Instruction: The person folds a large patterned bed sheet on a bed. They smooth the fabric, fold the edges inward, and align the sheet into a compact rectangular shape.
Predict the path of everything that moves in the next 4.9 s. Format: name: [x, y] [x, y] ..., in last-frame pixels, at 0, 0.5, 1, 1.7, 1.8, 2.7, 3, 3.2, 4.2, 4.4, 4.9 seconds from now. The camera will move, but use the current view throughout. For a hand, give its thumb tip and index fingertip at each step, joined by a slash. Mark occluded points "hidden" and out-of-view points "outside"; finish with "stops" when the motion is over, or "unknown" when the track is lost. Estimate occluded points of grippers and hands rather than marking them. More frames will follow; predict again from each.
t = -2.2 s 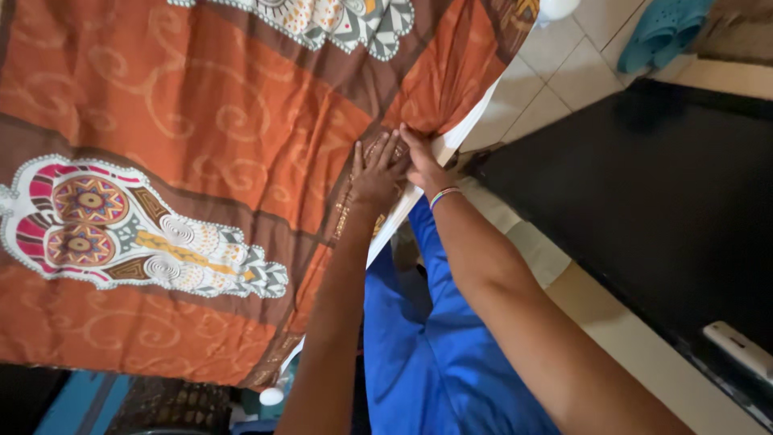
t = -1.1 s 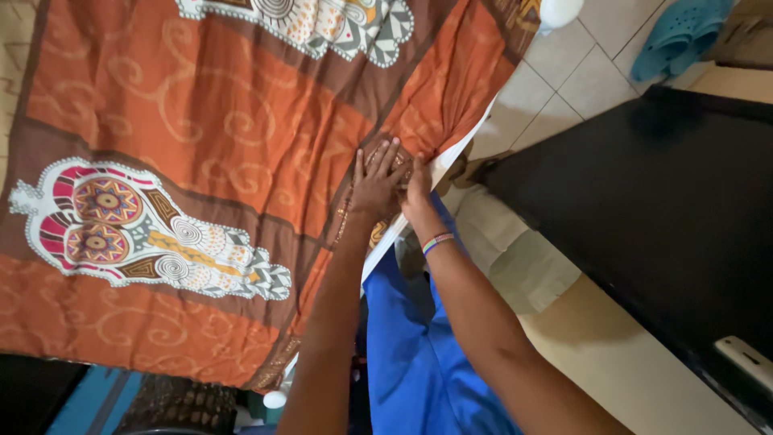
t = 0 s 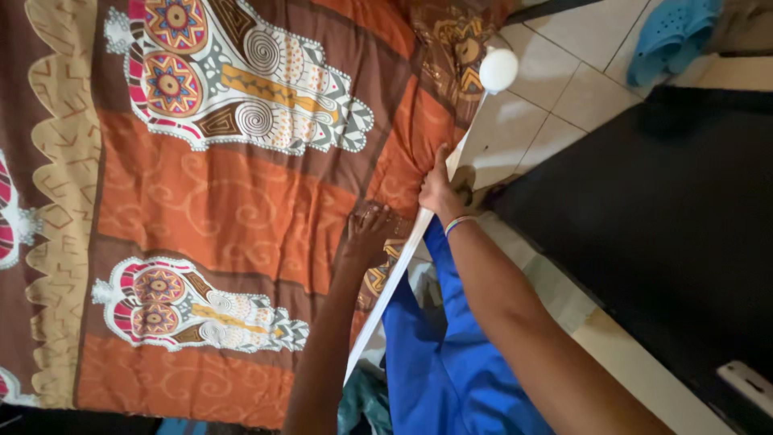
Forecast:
orange and brown patterned bed sheet: [199, 208] [202, 212] [214, 205] [236, 177] [234, 181] [236, 193] [236, 197] [232, 194] [240, 192] [238, 193] [231, 211]
left hand: [380, 252]/[394, 218] [395, 218]/[395, 198] [454, 91]/[458, 75] [455, 69]/[456, 65] [453, 63]/[452, 59] [459, 68]/[456, 47] [454, 72]/[452, 48] [466, 72]/[461, 45] [487, 103]/[488, 90] [457, 142]/[448, 126] [441, 144]/[434, 115]
right hand: [442, 146]/[416, 162] [435, 156]/[436, 164] [434, 134]/[430, 144] [426, 113]/[452, 108] [428, 108]/[450, 106] [474, 154]/[458, 138] [480, 150]/[459, 136] [458, 144]/[457, 142] [491, 106]/[503, 104] [466, 144]/[471, 140] [470, 142]/[456, 133]

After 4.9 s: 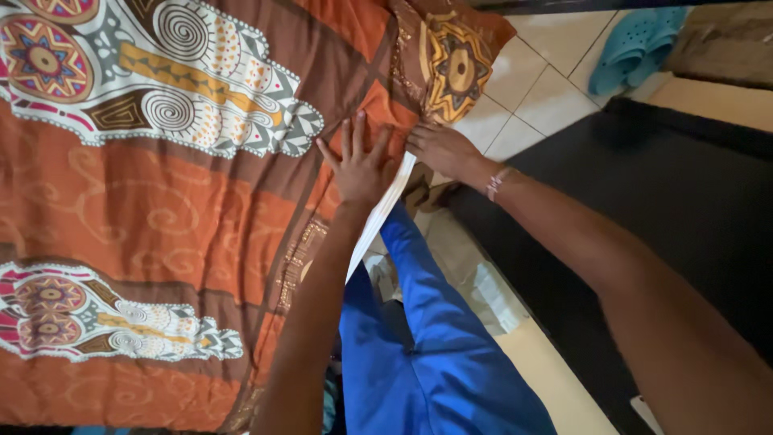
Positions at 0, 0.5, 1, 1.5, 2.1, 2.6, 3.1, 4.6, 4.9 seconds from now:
orange and brown patterned bed sheet: [133, 215] [129, 206] [122, 205] [128, 206] [122, 207] [141, 213] [144, 220] [181, 221] [194, 219]
left hand: [393, 156]/[387, 123] [383, 155]/[372, 120] [376, 162]/[360, 112] [376, 160]/[360, 109] [370, 155]/[361, 111] [366, 173]/[347, 140] [320, 237]/[293, 211] [302, 249]/[278, 224] [303, 248]/[278, 222]
right hand: [424, 154]/[411, 142] [411, 140]/[414, 140] [426, 133]/[421, 127] [431, 129]/[428, 128] [417, 161]/[402, 157] [403, 159]/[405, 154] [392, 230]/[365, 213] [362, 276]/[342, 262] [363, 263]/[356, 256]

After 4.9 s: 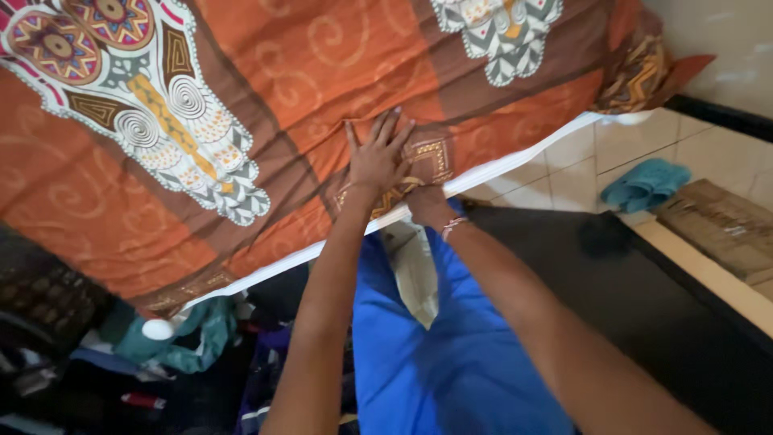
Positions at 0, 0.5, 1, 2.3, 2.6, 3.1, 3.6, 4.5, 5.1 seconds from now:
orange and brown patterned bed sheet: [308, 66] [311, 67] [308, 67] [314, 53] [312, 74] [318, 83] [306, 85] [282, 151] [237, 171]
left hand: [410, 165]/[411, 125] [403, 171]/[407, 131] [401, 178]/[410, 133] [303, 199]/[260, 174] [271, 223]/[239, 192] [283, 223]/[243, 187] [306, 224]/[256, 181] [150, 285]/[109, 284] [167, 285]/[175, 290]
right hand: [415, 217]/[408, 209] [416, 232]/[399, 210] [404, 220]/[402, 215] [386, 236]/[379, 217] [353, 258]/[345, 237] [359, 245]/[353, 229] [342, 258]/[341, 248] [230, 315]/[212, 297] [210, 310]/[204, 293]

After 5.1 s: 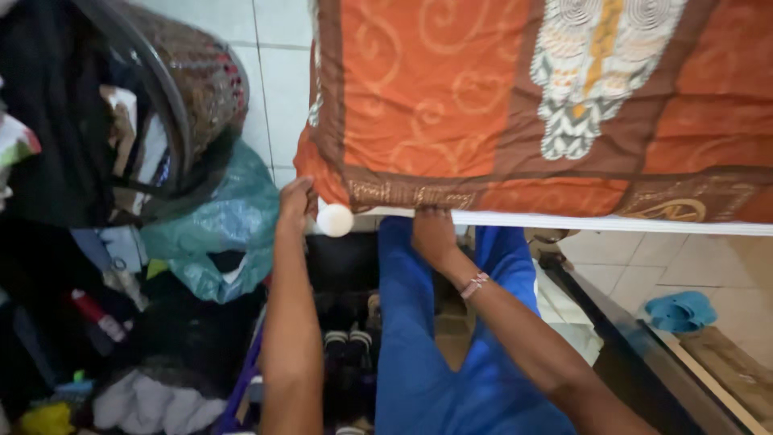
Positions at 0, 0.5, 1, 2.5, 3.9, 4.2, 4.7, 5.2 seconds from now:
orange and brown patterned bed sheet: [568, 97] [540, 97] [548, 93] [562, 90] [539, 96] stops
left hand: [312, 176]/[314, 187] [318, 162]/[320, 150] [344, 188]/[324, 140] [334, 170]/[318, 142] [287, 115]/[302, 104] [292, 108]/[306, 101] [290, 107]/[304, 98] [281, 121]/[277, 114]
right hand: [417, 223]/[419, 203] [366, 232]/[354, 196] [366, 230]/[358, 193] [357, 215]/[360, 207] [342, 211]/[351, 200] [345, 214]/[353, 205] [344, 222]/[345, 209] [344, 220]/[346, 209]

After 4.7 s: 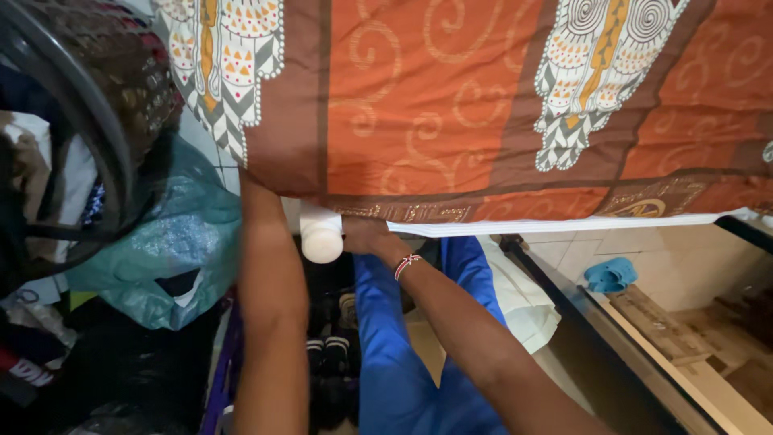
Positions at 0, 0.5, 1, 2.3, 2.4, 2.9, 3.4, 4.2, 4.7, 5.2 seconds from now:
orange and brown patterned bed sheet: [531, 103] [531, 106] [596, 111] [694, 59] [710, 54] [686, 61] [693, 55] [712, 46] [669, 11] outside
left hand: [255, 115]/[269, 102] [247, 134]/[239, 123] [375, 162]/[353, 138] [524, 178]/[494, 146] [530, 178]/[501, 143] [587, 180]/[573, 141] [613, 180]/[594, 136] [611, 178]/[590, 132] [588, 161]/[575, 127] [598, 164]/[582, 125]
right hand: [331, 246]/[329, 230] [330, 244]/[329, 230] [335, 241]/[333, 223] [536, 251]/[533, 239] [549, 244]/[547, 228] [521, 228]/[514, 217] [582, 229]/[577, 218] [678, 232]/[671, 223] [622, 224]/[616, 217] [660, 229]/[654, 223]

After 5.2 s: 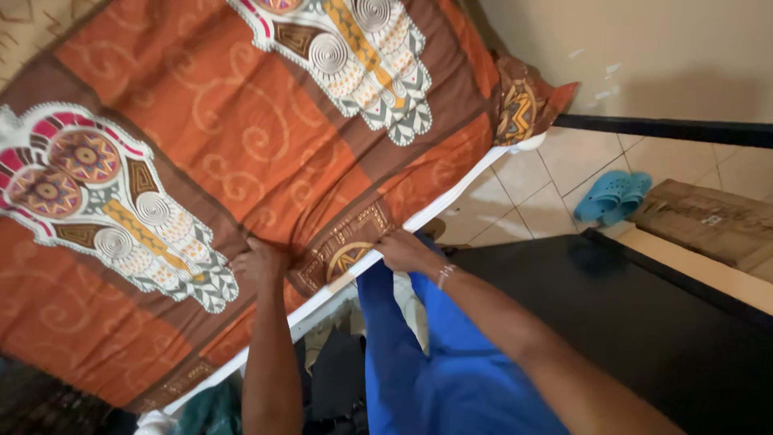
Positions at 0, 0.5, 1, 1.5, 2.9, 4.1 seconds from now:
orange and brown patterned bed sheet: [211, 127] [202, 121] [218, 113] [234, 137] [230, 140] [219, 158]
left hand: [296, 248]/[247, 243] [293, 235]/[247, 242] [458, 150]/[452, 150] [511, 139]/[501, 135] [528, 151]/[511, 137] [461, 153]/[431, 141]
right hand: [386, 256]/[381, 253] [504, 151]/[501, 145] [504, 134]/[506, 88] [510, 128]/[513, 124] [476, 85]/[474, 96] [514, 108]/[508, 113]

